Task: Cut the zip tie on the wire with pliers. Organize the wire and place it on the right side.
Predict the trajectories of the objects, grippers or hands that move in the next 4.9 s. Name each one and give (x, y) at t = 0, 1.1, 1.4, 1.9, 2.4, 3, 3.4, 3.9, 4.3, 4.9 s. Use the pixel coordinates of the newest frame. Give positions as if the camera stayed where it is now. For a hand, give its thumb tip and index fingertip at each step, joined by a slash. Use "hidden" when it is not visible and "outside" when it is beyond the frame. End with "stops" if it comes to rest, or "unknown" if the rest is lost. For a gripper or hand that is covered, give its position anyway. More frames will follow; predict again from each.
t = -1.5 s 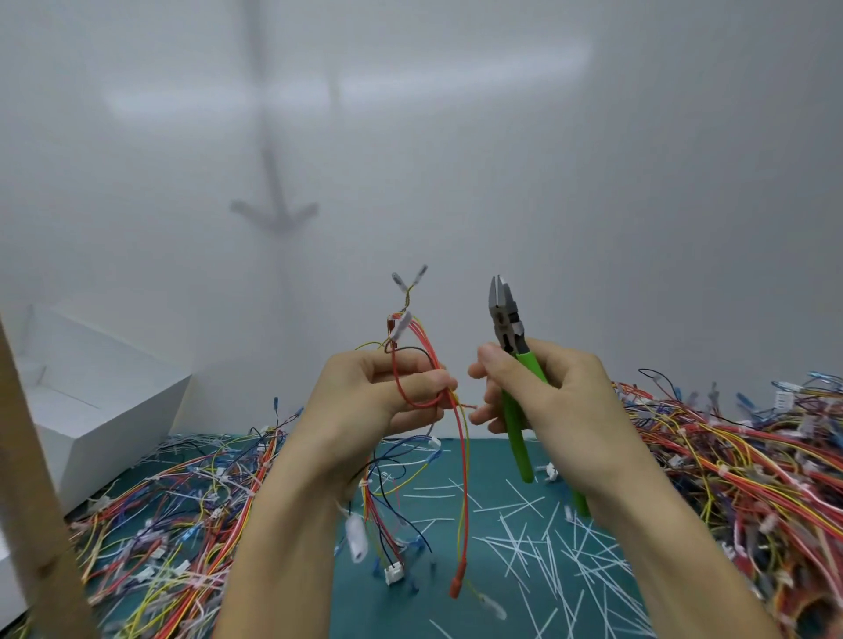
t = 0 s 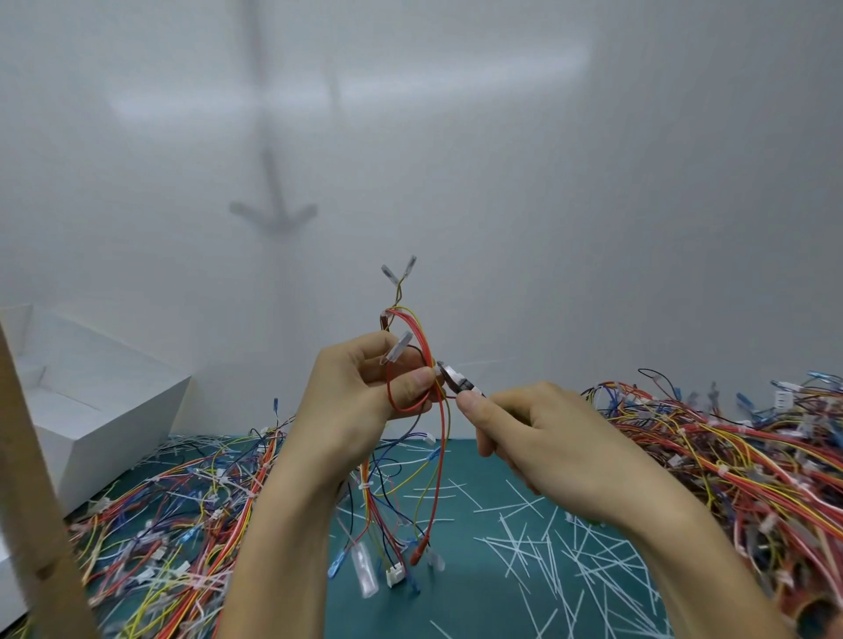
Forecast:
green-handled cutting pliers: (469, 389) (507, 408) (508, 408) (508, 405) (509, 406) (532, 374) (509, 380) (492, 426) (517, 425) (522, 524)
multicolored wire harness: (421, 375) (428, 375) (426, 377) (428, 376) (429, 378) (498, 409) (458, 413) (403, 405) (407, 383) (419, 368)
left hand: (435, 376)/(428, 371) (441, 380)/(435, 375) (441, 381)/(435, 374) (443, 378)/(433, 371) (445, 382)/(437, 374) (495, 475)/(497, 466) (398, 362)/(441, 407) (372, 325)/(419, 330) (416, 363)/(425, 326) (417, 376)/(449, 302)
right hand: (458, 386)/(489, 453) (464, 400)/(520, 438) (462, 403)/(520, 431) (463, 406)/(522, 425) (461, 402)/(527, 424) (480, 370)/(481, 388) (451, 390)/(449, 374) (454, 453)/(449, 455) (488, 414)/(514, 439) (473, 516)/(498, 500)

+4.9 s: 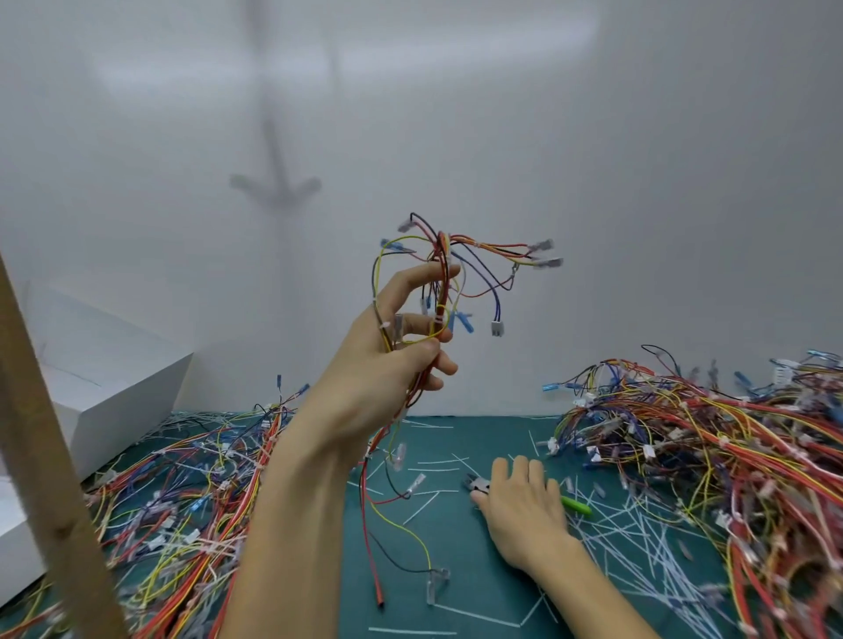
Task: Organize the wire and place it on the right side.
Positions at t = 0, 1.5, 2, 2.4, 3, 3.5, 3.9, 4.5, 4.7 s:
multicolored wire harness: (432, 336) (572, 319) (492, 343) (481, 350) (505, 340) (572, 320) (564, 315) (564, 319) (560, 328)
left hand: (429, 344)/(464, 269) (523, 386)/(511, 311) (494, 305)/(499, 279) (473, 309)/(473, 300) (485, 282)/(501, 272) (472, 309)/(461, 294) (514, 366)/(517, 357) (516, 373)/(493, 335) (503, 382)/(507, 385)
right hand: (476, 487)/(500, 472) (581, 285)/(600, 268) (523, 298)/(492, 292) (583, 274)/(554, 273) (494, 311)/(489, 308) (588, 277)/(565, 261) (581, 281)/(558, 264) (589, 285)/(575, 273) (590, 289)/(584, 277)

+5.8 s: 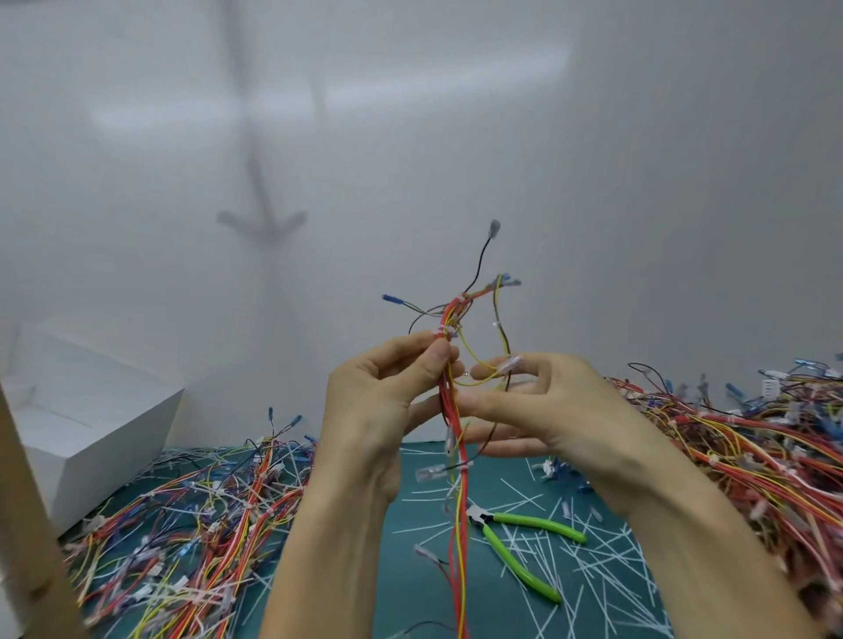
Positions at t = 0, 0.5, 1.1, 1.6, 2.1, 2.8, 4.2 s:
multicolored wire harness: (448, 375) (453, 375) (520, 359) (540, 342) (541, 333) (453, 414) (542, 358)
left hand: (448, 347)/(448, 341) (448, 348)/(448, 323) (540, 436)/(509, 407) (510, 443)/(506, 451) (447, 378)/(457, 384) (411, 347)/(434, 353) (494, 513)/(503, 480)
right hand: (453, 396)/(460, 386) (457, 405)/(448, 405) (517, 343)/(509, 331) (553, 315)/(543, 305) (565, 311)/(547, 296) (444, 476)/(447, 516) (575, 304)/(560, 285)

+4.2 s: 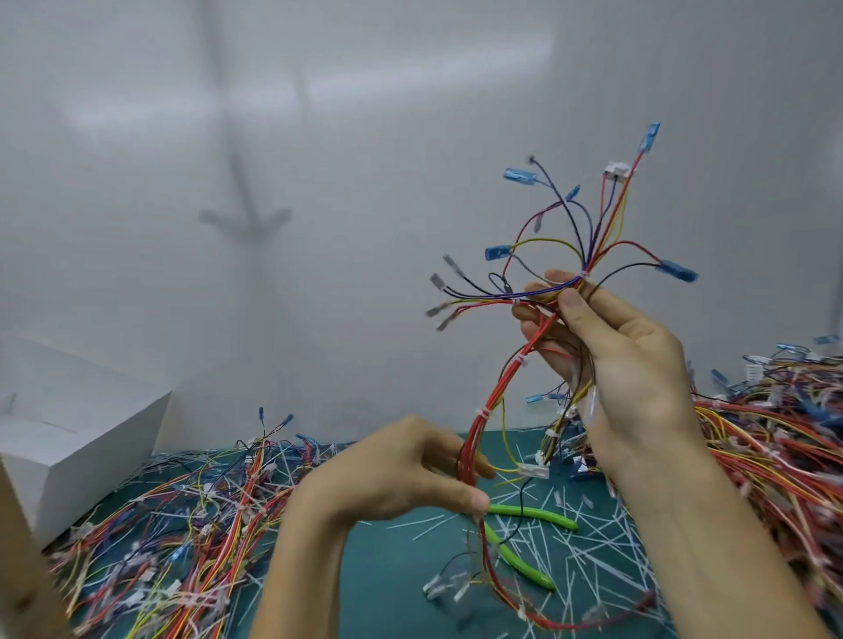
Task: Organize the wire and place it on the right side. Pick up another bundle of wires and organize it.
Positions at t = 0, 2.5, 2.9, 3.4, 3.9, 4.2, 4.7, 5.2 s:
multicolored wire harness: hidden hidden hidden hidden hidden hidden (263, 471) (248, 432)

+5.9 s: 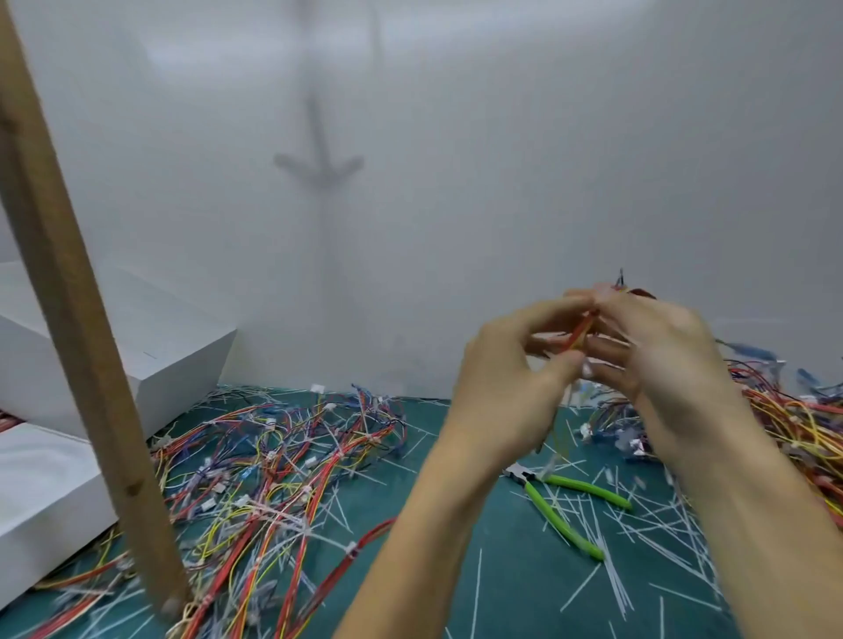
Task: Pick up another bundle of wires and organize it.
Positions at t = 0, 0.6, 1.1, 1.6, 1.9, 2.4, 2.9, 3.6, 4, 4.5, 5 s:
multicolored wire harness: (580, 336) (608, 353) (539, 401) (538, 501) (588, 505) (516, 405) (569, 388) (542, 393) (502, 441) (558, 412) (580, 361)
left hand: (573, 357)/(596, 300) (550, 432)/(514, 466) (525, 407)/(499, 403) (371, 474)/(362, 464) (318, 496)/(355, 469) (322, 491)/(356, 458) (298, 468)/(336, 463) (516, 396)/(540, 470) (518, 430)/(528, 412) (543, 438)/(565, 405) (472, 326)/(512, 315)
right hand: (595, 286)/(564, 300) (646, 264)/(611, 239) (519, 336)/(514, 339) (514, 425)/(502, 393) (467, 598)/(442, 566) (500, 409)/(504, 418) (558, 353)/(555, 346) (535, 363)/(546, 360) (535, 438)/(513, 423) (554, 309)/(521, 352) (547, 342)/(525, 320)

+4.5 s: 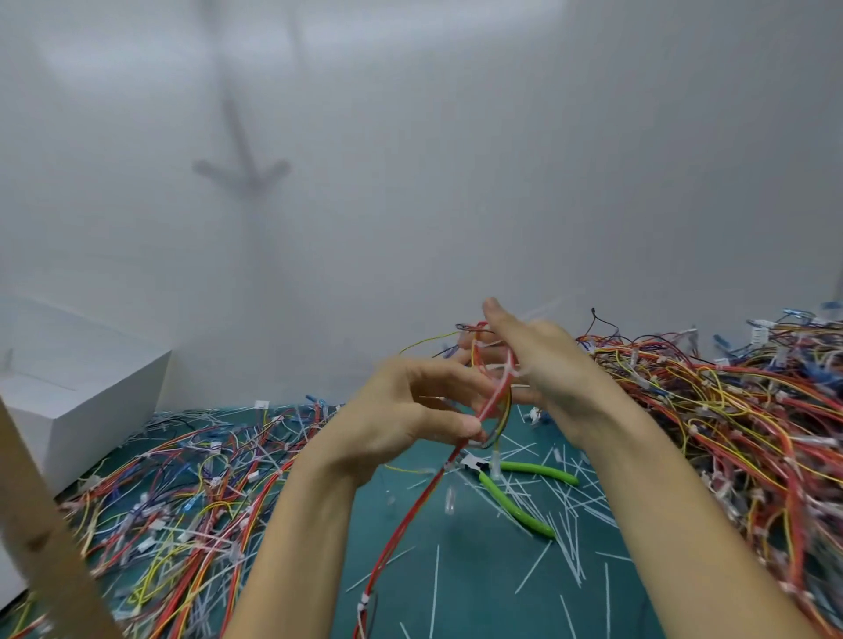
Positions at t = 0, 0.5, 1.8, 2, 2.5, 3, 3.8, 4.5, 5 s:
multicolored wire harness: (494, 402) (506, 350) (508, 325) (520, 322) (514, 320) (515, 318) (501, 319) (511, 312) (530, 312)
left hand: (480, 429)/(498, 394) (403, 325)/(442, 311) (401, 290)/(422, 282) (405, 307)/(420, 287) (421, 331)/(439, 333) (408, 307)/(435, 321) (447, 296)/(481, 317) (417, 321)/(401, 281) (422, 346)/(433, 350)
right hand: (483, 302)/(457, 346) (470, 335)/(449, 316) (495, 270)/(493, 270) (514, 260)/(506, 264) (508, 253)/(514, 247) (512, 261)/(510, 263) (485, 263)/(491, 273) (513, 265)/(492, 263) (533, 257)/(522, 254)

